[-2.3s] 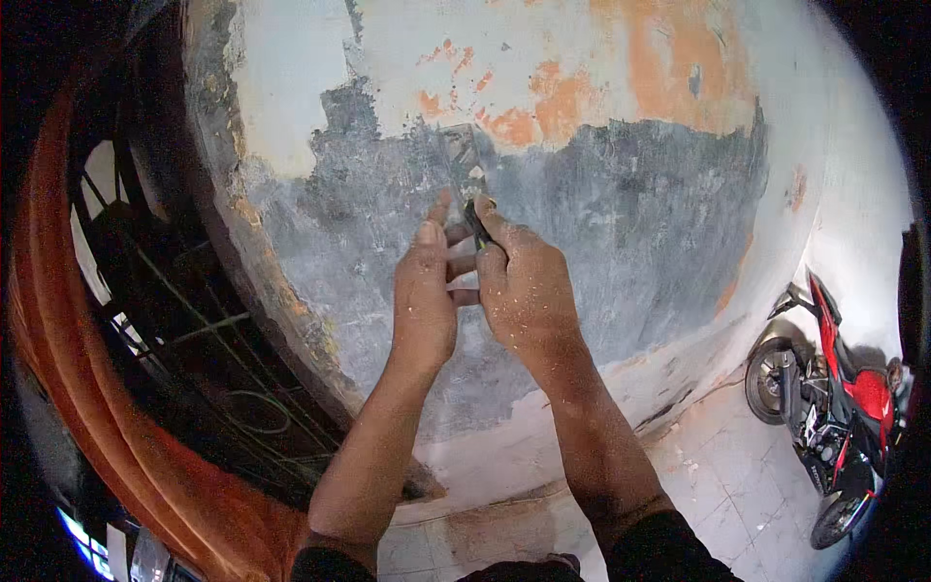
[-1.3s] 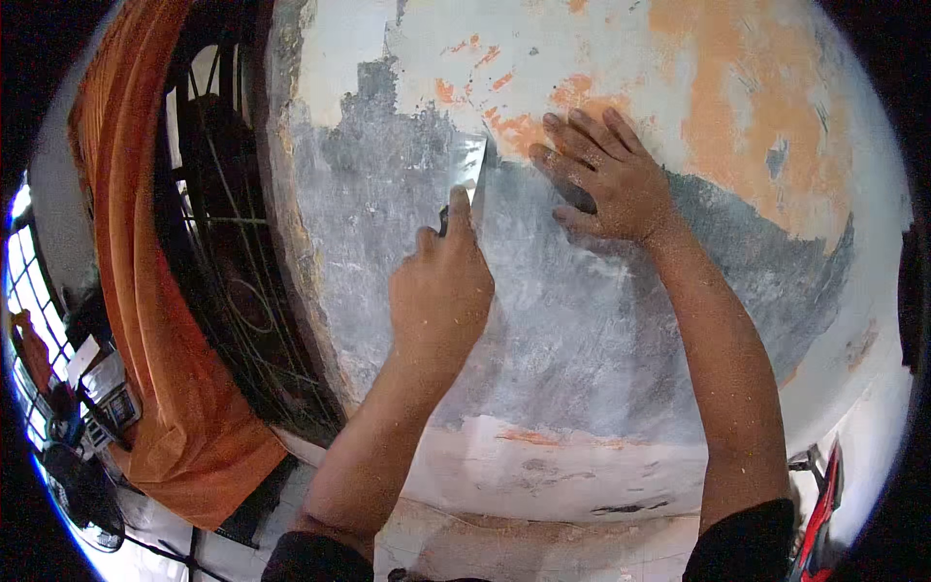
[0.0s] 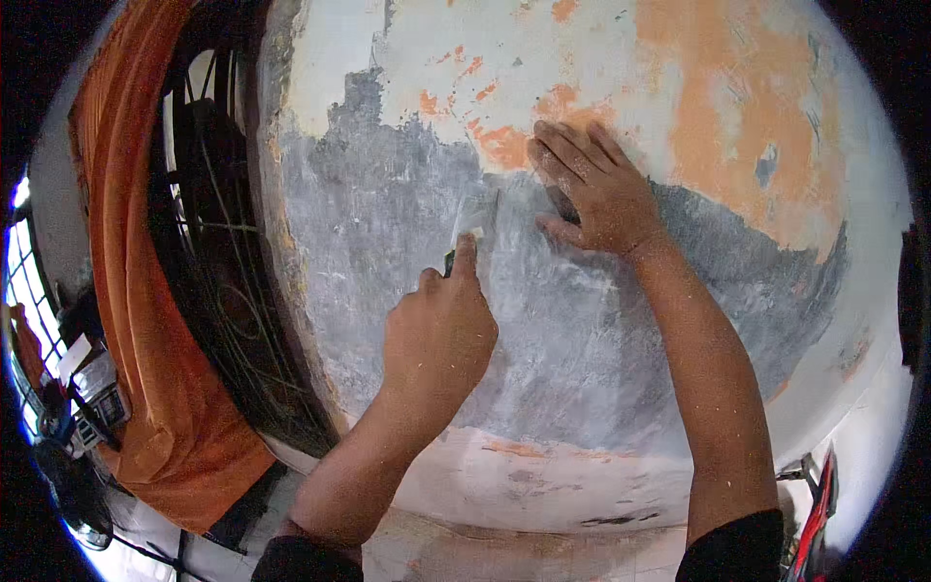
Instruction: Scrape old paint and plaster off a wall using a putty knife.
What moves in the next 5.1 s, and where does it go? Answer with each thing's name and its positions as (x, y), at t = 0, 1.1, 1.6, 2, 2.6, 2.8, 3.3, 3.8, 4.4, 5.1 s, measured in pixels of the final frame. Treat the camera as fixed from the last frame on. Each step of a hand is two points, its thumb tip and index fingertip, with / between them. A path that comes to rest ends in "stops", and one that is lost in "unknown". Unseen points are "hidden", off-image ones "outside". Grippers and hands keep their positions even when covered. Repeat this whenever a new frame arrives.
metal putty knife with black handle: (464, 249) (465, 246) (468, 221) (468, 243) (480, 217) (479, 237) (477, 219) (486, 247) (493, 257) (501, 252)
left hand: (468, 292)/(457, 246) (464, 288)/(459, 227) (474, 274)/(463, 207) (468, 290)/(460, 224) (483, 267)/(474, 203) (481, 277)/(473, 228) (483, 267)/(472, 206) (488, 296)/(478, 234) (497, 303)/(485, 243) (496, 303)/(489, 237)
right hand: (544, 218)/(532, 140) (550, 198)/(554, 126) (546, 199)/(553, 130) (548, 198)/(554, 131) (542, 199)/(552, 131) (544, 202)/(554, 133) (544, 200)/(551, 132) (546, 199)/(557, 135) (545, 201)/(557, 136) (557, 197)/(560, 137)

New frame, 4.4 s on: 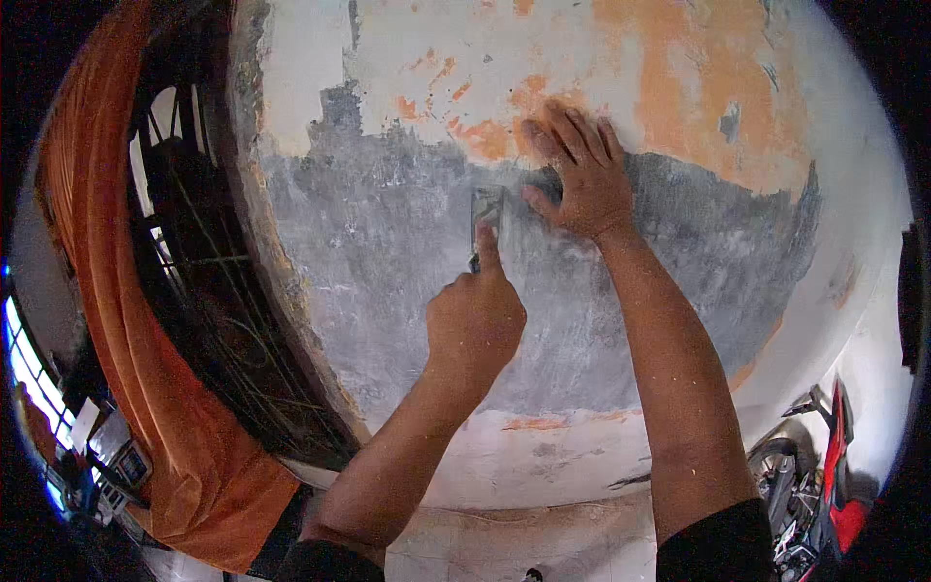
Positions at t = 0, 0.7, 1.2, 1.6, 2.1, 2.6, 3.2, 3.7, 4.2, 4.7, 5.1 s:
metal putty knife with black handle: (484, 246) (491, 240) (488, 200) (489, 188) (495, 227) (493, 222) (476, 247) (472, 199) (485, 202) (501, 214) (500, 238)
left hand: (496, 288)/(475, 234) (495, 289)/(478, 227) (500, 239)/(476, 184) (502, 233)/(481, 178) (503, 269)/(483, 208) (502, 262)/(481, 210) (488, 271)/(471, 229) (488, 226)/(463, 181) (499, 237)/(475, 185) (504, 245)/(492, 192) (423, 170)/(456, 116)
right hand: (524, 185)/(527, 123) (534, 180)/(529, 123) (533, 180)/(524, 122) (531, 184)/(537, 112) (525, 194)/(547, 124) (532, 195)/(547, 126) (536, 196)/(549, 125) (535, 195)/(546, 125) (529, 205)/(543, 144) (490, 267)/(515, 215) (489, 280)/(513, 235)

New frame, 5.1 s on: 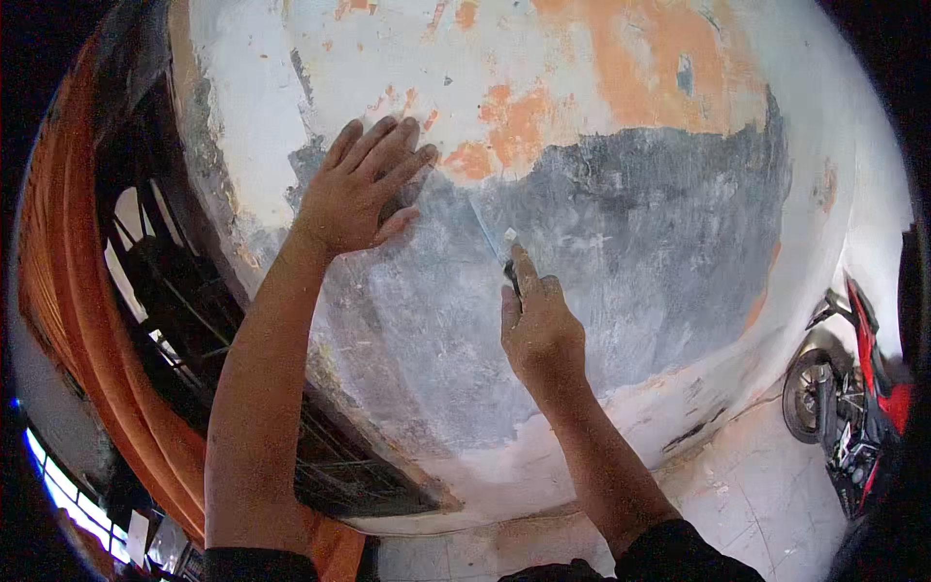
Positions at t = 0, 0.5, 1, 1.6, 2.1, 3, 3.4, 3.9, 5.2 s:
metal putty knife with black handle: (508, 253) (510, 240) (534, 214) (533, 208) (536, 245) (538, 247) (540, 245) (528, 211) (554, 217)
left hand: (415, 207)/(434, 146) (424, 208)/(436, 148) (441, 202)/(442, 143) (439, 204)/(439, 147) (437, 204)/(437, 147) (439, 202)/(437, 148) (440, 202)/(438, 147) (438, 203)/(437, 150) (442, 214)/(445, 161)
right hand: (508, 296)/(520, 247) (512, 280)/(522, 233) (534, 256)/(548, 214) (542, 252)/(548, 213) (547, 279)/(548, 235) (550, 284)/(550, 237) (546, 281)/(548, 233) (538, 261)/(541, 216) (557, 262)/(568, 221)

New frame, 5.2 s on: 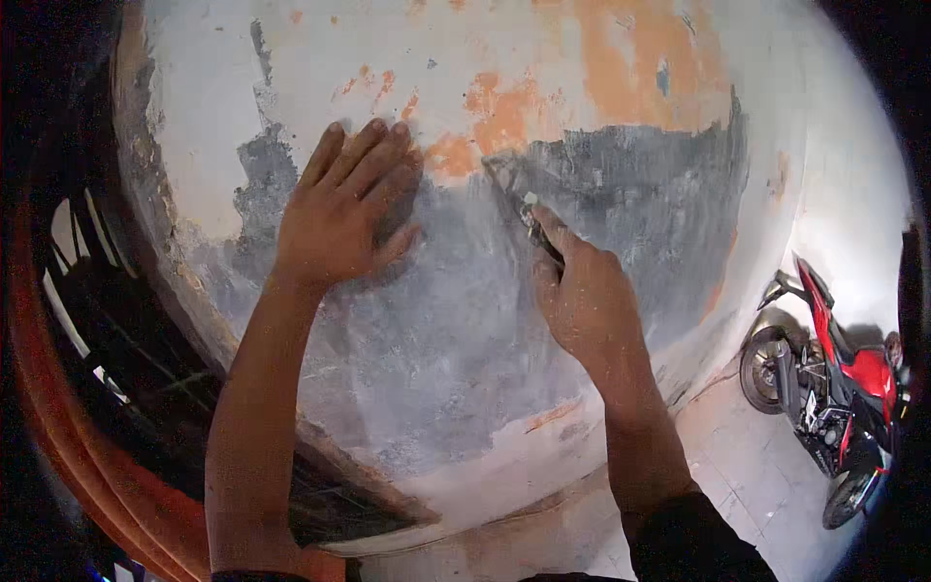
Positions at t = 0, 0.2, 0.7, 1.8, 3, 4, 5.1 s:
metal putty knife with black handle: (531, 217) (529, 252) (525, 210) (523, 243) (530, 203) (541, 216) (535, 246)
right hand: (538, 265)/(543, 221) (542, 292)/(544, 252) (537, 254)/(540, 204) (534, 289)/(533, 246) (542, 244)/(542, 195) (552, 249)/(552, 211) (548, 276)/(544, 230)

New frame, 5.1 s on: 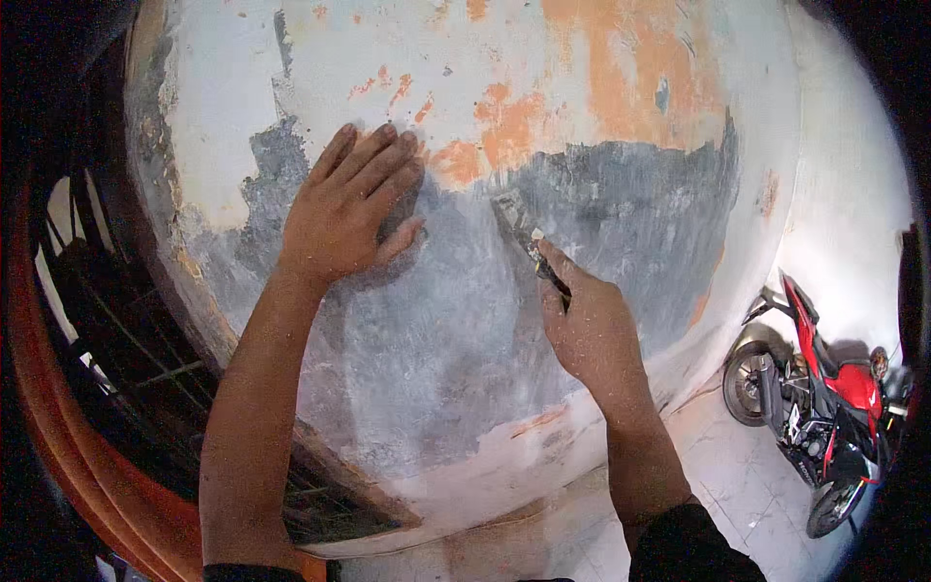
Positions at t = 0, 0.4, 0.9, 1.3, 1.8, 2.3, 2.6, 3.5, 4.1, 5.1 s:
metal putty knife with black handle: (535, 250) (533, 238) (519, 222) (522, 243) (519, 207) (514, 249) (511, 248) (517, 204) (528, 228) (540, 227)
right hand: (547, 279)/(544, 235) (543, 275)/(545, 237) (530, 264)/(528, 218) (536, 291)/(534, 245) (531, 254)/(531, 209) (527, 283)/(526, 240) (521, 283)/(520, 235) (532, 247)/(532, 196) (535, 268)/(539, 227) (549, 267)/(552, 226)

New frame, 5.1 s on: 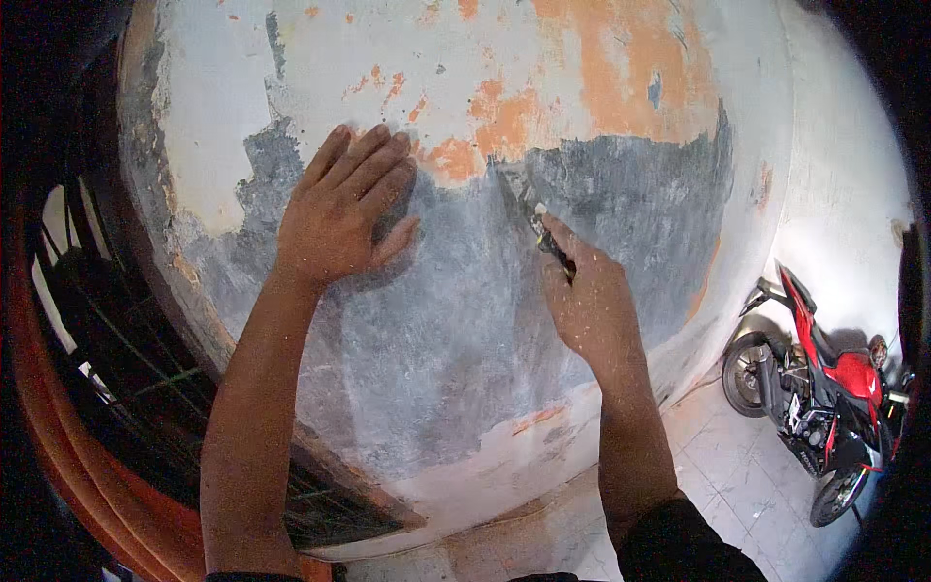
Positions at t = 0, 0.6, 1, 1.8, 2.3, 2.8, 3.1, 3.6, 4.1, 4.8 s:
metal putty knife with black handle: (538, 224) (539, 244) (541, 238) (540, 218) (516, 239) (507, 236) (505, 226) (500, 239) (489, 247) (472, 245)
left hand: (404, 210)/(403, 166) (402, 212)/(401, 167) (404, 210)/(405, 164) (412, 210)/(408, 165) (406, 212)/(405, 165) (410, 213)/(409, 167) (411, 213)/(410, 167) (407, 211)/(406, 165) (409, 211)/(406, 167) (476, 264)/(457, 223)
right hand: (548, 264)/(550, 223) (549, 268)/(549, 224) (547, 271)/(549, 234) (560, 254)/(554, 210) (528, 279)/(525, 236) (527, 277)/(522, 232) (521, 272)/(517, 229) (520, 283)/(515, 240) (509, 288)/(505, 245) (482, 266)/(479, 217)

